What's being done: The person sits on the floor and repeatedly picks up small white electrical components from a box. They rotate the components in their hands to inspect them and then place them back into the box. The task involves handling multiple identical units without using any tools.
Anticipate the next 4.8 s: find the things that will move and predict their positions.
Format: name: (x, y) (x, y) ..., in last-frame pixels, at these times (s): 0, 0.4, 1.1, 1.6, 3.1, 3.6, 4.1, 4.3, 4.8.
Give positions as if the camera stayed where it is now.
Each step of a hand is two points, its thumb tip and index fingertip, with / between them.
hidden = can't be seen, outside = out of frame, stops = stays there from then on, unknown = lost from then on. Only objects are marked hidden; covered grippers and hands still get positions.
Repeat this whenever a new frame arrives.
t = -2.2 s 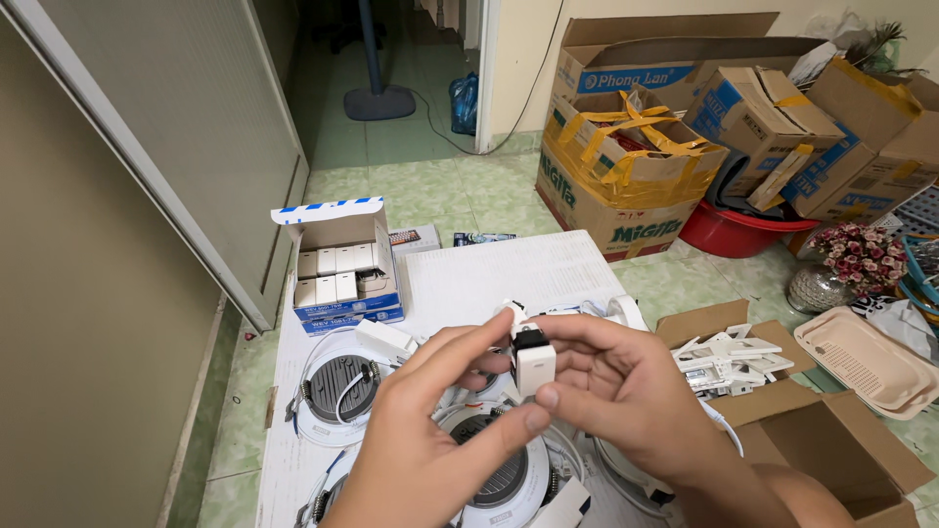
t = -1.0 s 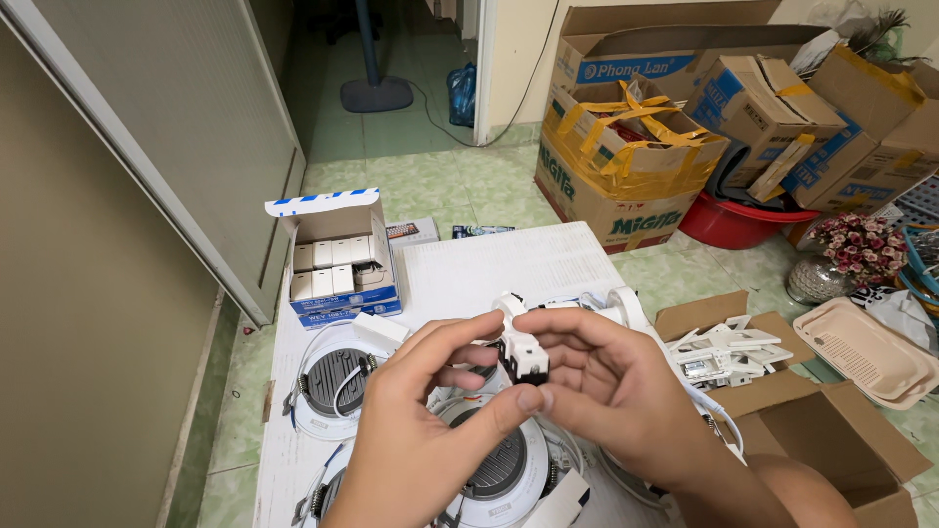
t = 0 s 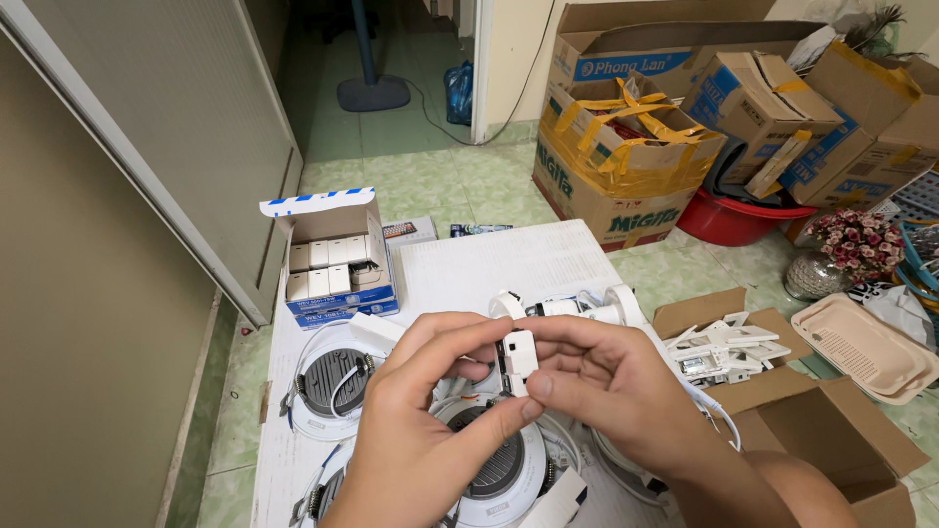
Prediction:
left hand: (534, 397)/(518, 326) (527, 396)/(511, 326) (531, 391)/(519, 337) (521, 392)/(504, 318) (506, 382)/(499, 329) (494, 366)/(491, 333) (521, 393)/(496, 331) (520, 389)/(497, 332) (514, 384)/(494, 338)
right hand: (535, 383)/(515, 327) (524, 405)/(517, 333) (537, 379)/(510, 338) (522, 401)/(511, 321) (512, 399)/(511, 325) (507, 404)/(516, 327) (514, 393)/(510, 324) (518, 394)/(514, 325) (510, 381)/(503, 323)

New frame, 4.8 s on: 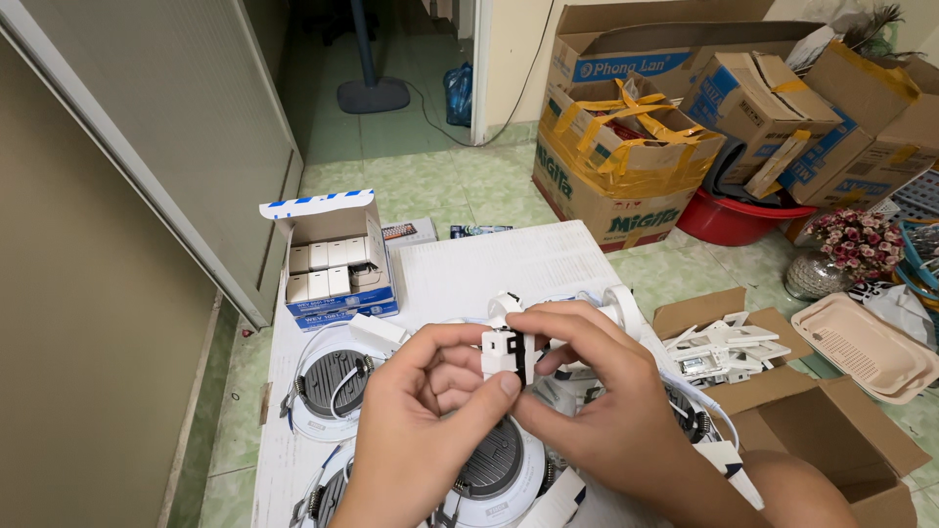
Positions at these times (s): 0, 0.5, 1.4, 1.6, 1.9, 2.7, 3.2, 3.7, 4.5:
small white and black switch module: (508, 356) (513, 363) (503, 379) (502, 380) (509, 366) (506, 369) (496, 362) (336, 270) (350, 277)
left hand: (514, 385)/(493, 339) (499, 377)/(498, 341) (486, 357)/(503, 370) (487, 359)/(502, 373) (509, 395)/(501, 354) (505, 392)/(499, 361) (495, 387)/(492, 353) (298, 336)/(270, 328) (325, 337)/(295, 347)
right hand: (510, 382)/(502, 324) (502, 405)/(508, 326) (495, 415)/(490, 345) (499, 412)/(491, 344) (504, 400)/(500, 331) (502, 403)/(496, 336) (504, 388)/(484, 324) (348, 295)/(330, 250) (360, 301)/(349, 264)

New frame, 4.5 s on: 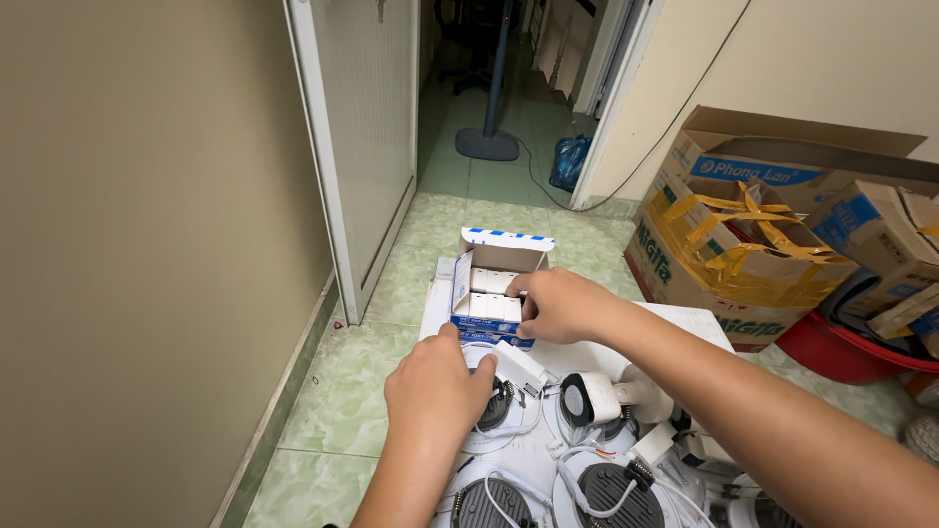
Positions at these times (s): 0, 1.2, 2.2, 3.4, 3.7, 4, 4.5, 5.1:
small white and black switch module: hidden (639, 355) (703, 426) (708, 430) stops
left hand: (488, 356)/(455, 357) (530, 373)/(504, 349) (725, 467)/(711, 384) (733, 467)/(718, 391) (727, 466)/(720, 398) (726, 471)/(729, 409) (724, 471)/(700, 388) (725, 472)/(723, 399)
right hand: (518, 332)/(509, 297) (663, 355)/(623, 361) (710, 438)/(692, 391) (702, 473)/(695, 408) (721, 467)/(696, 409) (723, 448)/(684, 412) (709, 468)/(698, 397) (722, 455)/(688, 411)

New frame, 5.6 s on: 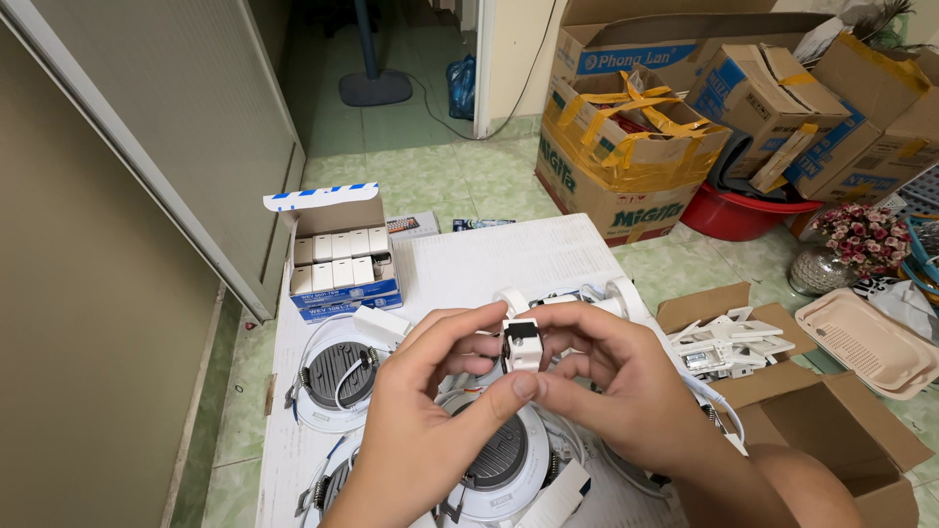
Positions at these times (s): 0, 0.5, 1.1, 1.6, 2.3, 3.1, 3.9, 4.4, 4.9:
left hand: (532, 382)/(511, 309) (531, 377)/(516, 319) (530, 381)/(511, 308) (530, 385)/(517, 311) (529, 383)/(505, 320) (508, 374)/(499, 333) (522, 380)/(499, 329) (531, 382)/(499, 333) (511, 374)/(502, 335)
right hand: (527, 382)/(521, 324) (551, 370)/(517, 317) (539, 374)/(519, 321) (524, 391)/(517, 311) (521, 383)/(519, 312) (514, 399)/(525, 321) (519, 387)/(520, 318) (522, 378)/(511, 322) (513, 386)/(510, 311)

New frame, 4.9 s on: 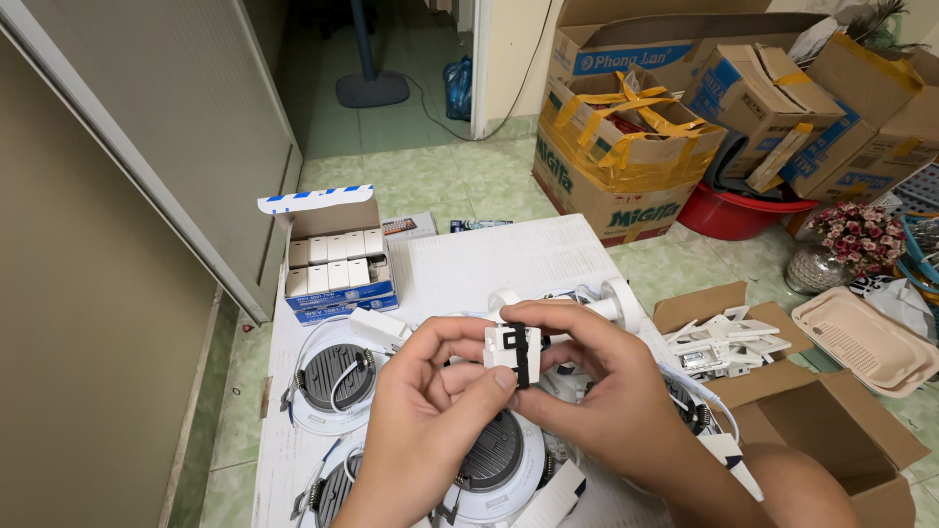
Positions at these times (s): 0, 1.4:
left hand: (508, 375)/(499, 336) (491, 350)/(518, 352)

